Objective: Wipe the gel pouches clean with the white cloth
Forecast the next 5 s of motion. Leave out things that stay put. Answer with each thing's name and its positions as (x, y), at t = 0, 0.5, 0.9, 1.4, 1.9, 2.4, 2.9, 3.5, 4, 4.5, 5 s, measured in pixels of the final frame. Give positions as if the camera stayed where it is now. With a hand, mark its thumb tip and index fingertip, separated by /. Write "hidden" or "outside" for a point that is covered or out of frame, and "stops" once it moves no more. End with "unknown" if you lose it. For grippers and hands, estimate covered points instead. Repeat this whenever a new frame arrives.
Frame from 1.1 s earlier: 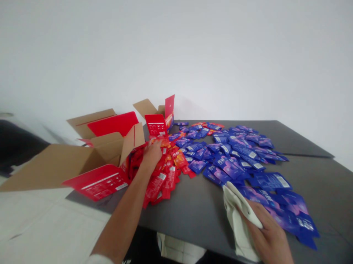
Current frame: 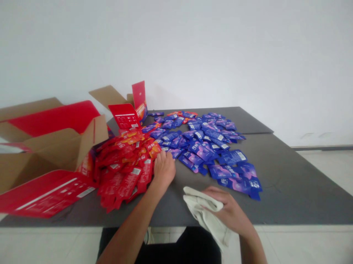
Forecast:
white cloth: (205, 211) (207, 213) (207, 214) (207, 213) (213, 213) (221, 212) (200, 189) (179, 185) (174, 200) (170, 209) (173, 207)
red and orange gel pouch: (166, 161) (166, 161) (167, 161) (171, 157) (184, 169) (179, 191) (176, 192) (174, 181) stops
left hand: (172, 160)/(170, 158) (170, 166)/(164, 161) (165, 159)/(166, 159) (168, 159)/(170, 158) (175, 170)/(175, 172) (175, 180)/(174, 176) (176, 229)/(182, 217) (175, 225)/(180, 218) (174, 224)/(178, 221) stops
right hand: (201, 207)/(195, 199) (203, 208)/(195, 199) (203, 209)/(196, 201) (203, 208)/(199, 205) (206, 205)/(206, 206) (212, 201)/(211, 194) (201, 185)/(198, 178) (187, 187)/(175, 177) (182, 194)/(171, 184) (180, 198)/(170, 189) (181, 200)/(171, 191)

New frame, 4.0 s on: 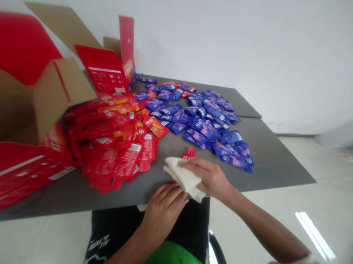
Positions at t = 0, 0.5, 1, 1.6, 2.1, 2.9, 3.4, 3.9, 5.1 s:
white cloth: (185, 177) (180, 185) (182, 183) (191, 157) (192, 154) (183, 178) (181, 186) (190, 160) (228, 168)
red and orange gel pouch: (186, 158) (186, 158) (186, 158) (186, 158) (186, 158) (186, 158) (186, 158) (186, 158) (189, 167)
left hand: (186, 198)/(188, 195) (186, 197)/(188, 194) (186, 197)/(188, 195) (187, 197)/(190, 191) (187, 197)/(190, 191) (186, 197)/(188, 193) (186, 197)/(186, 195) (186, 197)/(190, 191) (191, 176)/(182, 155)
right hand: (192, 171)/(180, 162) (188, 175)/(179, 166) (190, 176)/(180, 168) (195, 161)/(187, 152) (197, 158)/(188, 149) (189, 176)/(179, 167) (190, 180)/(179, 170) (195, 162)/(186, 152) (228, 166)/(227, 158)

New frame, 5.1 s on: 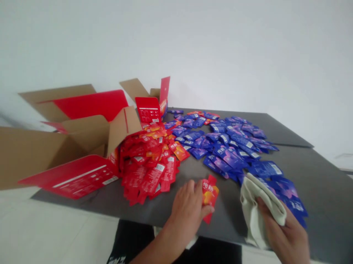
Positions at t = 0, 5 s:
left hand: (211, 209)/(202, 182) (242, 125)/(233, 134)

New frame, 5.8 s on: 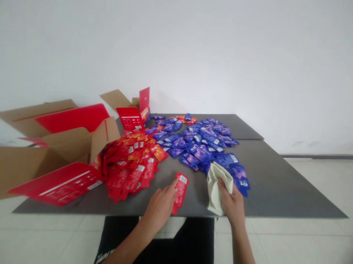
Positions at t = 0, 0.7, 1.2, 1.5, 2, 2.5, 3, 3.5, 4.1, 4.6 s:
white cloth: (218, 187) (216, 187) (172, 206) (182, 179) (180, 181) (177, 185) (179, 181) (181, 179) (175, 191) (181, 177)
red gel pouch with barcode: (179, 191) (170, 190) stops
left hand: (174, 191)/(179, 179) (171, 230)/(180, 221) (169, 227)/(178, 219) (169, 225)/(178, 218) (169, 222)/(177, 218) (169, 222)/(177, 219) (169, 222)/(176, 220) stops
right hand: (219, 179)/(219, 176) (215, 181)/(217, 177) (180, 199)/(169, 194) (189, 182)/(178, 174) (187, 183)/(177, 174) (185, 186)/(175, 177) (187, 183)/(176, 174) (189, 181)/(178, 172) (184, 189)/(173, 179) (187, 179)/(177, 170)

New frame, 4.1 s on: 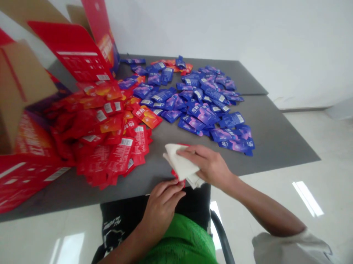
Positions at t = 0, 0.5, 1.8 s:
white cloth: (182, 164) (185, 147) (206, 152)
red gel pouch with barcode: (176, 174) (176, 174) (186, 162)
left hand: (180, 195)/(186, 194) (180, 194)/(187, 194) (186, 181)/(189, 166)
right hand: (192, 160)/(178, 152) (193, 148)/(180, 139) (214, 152)/(207, 138)

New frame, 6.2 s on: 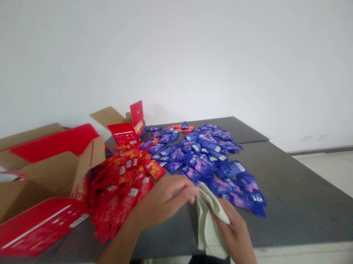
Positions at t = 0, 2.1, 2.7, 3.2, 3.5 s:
white cloth: (211, 220) hidden (222, 204) (217, 204) (218, 203)
red gel pouch with barcode: (188, 129) (244, 147) (178, 215) (179, 220) (177, 223)
left hand: (193, 186)/(194, 201) (244, 136)/(237, 143) (180, 232)/(173, 197) (177, 240)/(177, 211) outside

